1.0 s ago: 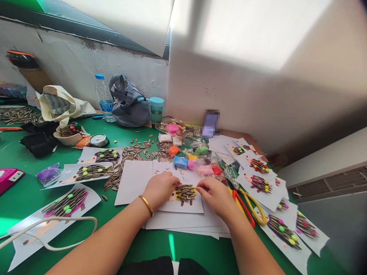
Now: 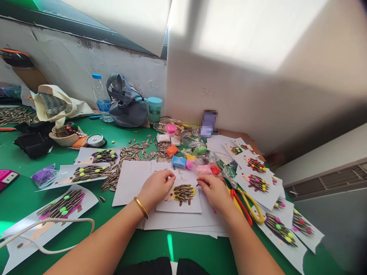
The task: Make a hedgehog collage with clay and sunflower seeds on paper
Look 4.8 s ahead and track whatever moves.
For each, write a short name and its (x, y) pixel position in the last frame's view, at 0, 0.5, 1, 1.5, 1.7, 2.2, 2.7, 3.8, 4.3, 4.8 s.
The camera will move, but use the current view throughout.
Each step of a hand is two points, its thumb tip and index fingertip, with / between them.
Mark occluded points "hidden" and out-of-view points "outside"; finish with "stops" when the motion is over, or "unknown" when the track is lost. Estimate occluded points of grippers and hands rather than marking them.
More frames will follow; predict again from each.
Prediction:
left hand: (173, 176)/(174, 180) (169, 180)/(170, 180) (169, 180)/(170, 180) (169, 180)/(170, 180) (169, 180)/(170, 180) (169, 181)/(170, 180) (168, 178)/(171, 178) (191, 186)/(186, 192) (188, 182)/(184, 189) (184, 178)/(181, 184)
right hand: (200, 181)/(197, 182) (200, 185)/(195, 184) (197, 186)/(193, 187) (198, 186)/(193, 186) (197, 186)/(192, 188) (196, 187)/(192, 187) (197, 185)/(192, 186) (189, 191)/(184, 192) (191, 189)/(187, 188) (202, 184)/(200, 186)

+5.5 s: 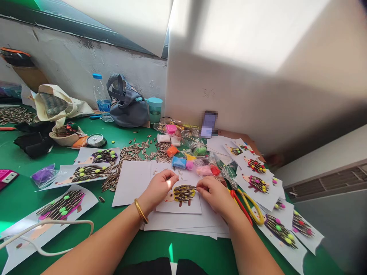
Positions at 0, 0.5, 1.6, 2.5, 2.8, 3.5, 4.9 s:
left hand: (179, 176)/(177, 183) (179, 176)/(177, 182) (179, 176)/(178, 182) (180, 176)/(177, 182) (180, 176)/(177, 182) (185, 187)/(189, 180) (177, 174)/(175, 179)
right hand: (199, 188)/(197, 189) (202, 186)/(196, 186) (198, 189)/(194, 192) (198, 189)/(194, 191) (197, 189)/(194, 191) (192, 189)/(187, 186) (198, 192)/(198, 195)

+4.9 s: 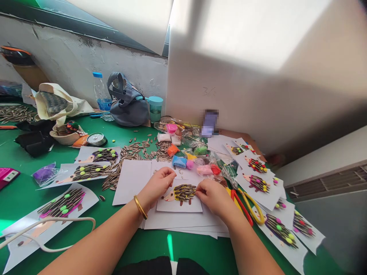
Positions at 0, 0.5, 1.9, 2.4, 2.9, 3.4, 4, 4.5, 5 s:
handful of sunflower seeds: hidden hidden (175, 196) (176, 195) (163, 176) hidden hidden hidden hidden
left hand: (177, 173)/(175, 178) (178, 173)/(175, 178) (181, 173)/(190, 189) (179, 172)/(192, 182) (158, 158)/(174, 160) (166, 162)/(172, 158) (168, 164)/(172, 165) stops
right hand: (199, 191)/(198, 194) (198, 191)/(197, 195) (192, 187)/(189, 191) (188, 191)/(182, 188) (198, 183)/(195, 185) (204, 184)/(199, 183) (202, 193)/(200, 195) (199, 194)/(198, 196) (198, 192)/(196, 196)

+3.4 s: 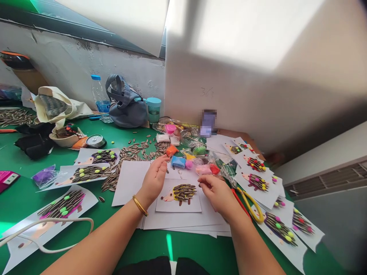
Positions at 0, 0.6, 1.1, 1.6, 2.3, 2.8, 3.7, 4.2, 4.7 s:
light pink clay in plastic bag: (202, 169) (202, 169) (202, 169) (202, 169) (202, 169) (199, 170) (190, 183) stops
left hand: (165, 162)/(171, 159) (167, 164)/(171, 165) (167, 165)/(172, 166) (168, 165)/(172, 166) (169, 166)/(169, 173) (168, 167)/(168, 161) (186, 186)/(190, 182) (186, 187)/(186, 185) (184, 186)/(188, 183)
right hand: (203, 184)/(197, 182) (201, 193)/(199, 195) (198, 193)/(197, 195) (197, 192)/(196, 196) (209, 176)/(203, 173) (206, 174)/(202, 169) (195, 185)/(190, 182) (193, 187)/(188, 185) (194, 187)/(190, 186)

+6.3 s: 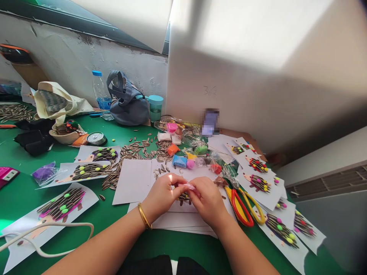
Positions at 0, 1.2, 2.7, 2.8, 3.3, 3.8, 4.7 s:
light pink clay in plastic bag: (190, 187) (202, 171) stops
left hand: (189, 186)/(187, 186) (189, 185)/(184, 173) (190, 188)/(193, 185) (189, 186)/(194, 186) (189, 187)/(192, 187) (186, 178)/(188, 179) (189, 184)/(187, 182)
right hand: (190, 189)/(187, 190) (194, 189)/(189, 178) (192, 188)/(190, 187) (192, 188)/(189, 187) (192, 190)/(187, 190) (197, 186)/(190, 181) (193, 188)/(190, 183)

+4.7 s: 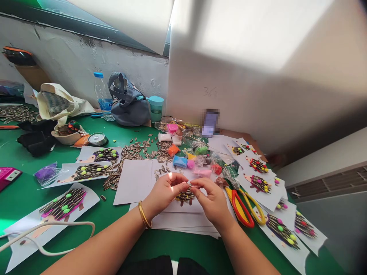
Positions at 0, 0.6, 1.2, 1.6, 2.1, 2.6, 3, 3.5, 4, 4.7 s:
right hand: (193, 188)/(190, 184) (196, 186)/(193, 189) (199, 184)/(193, 176) (193, 189)/(196, 192) (194, 188)/(194, 190) (193, 188)/(196, 191) (196, 185)/(190, 180) (197, 184)/(190, 178) (195, 187)/(192, 181) (196, 186)/(192, 181)

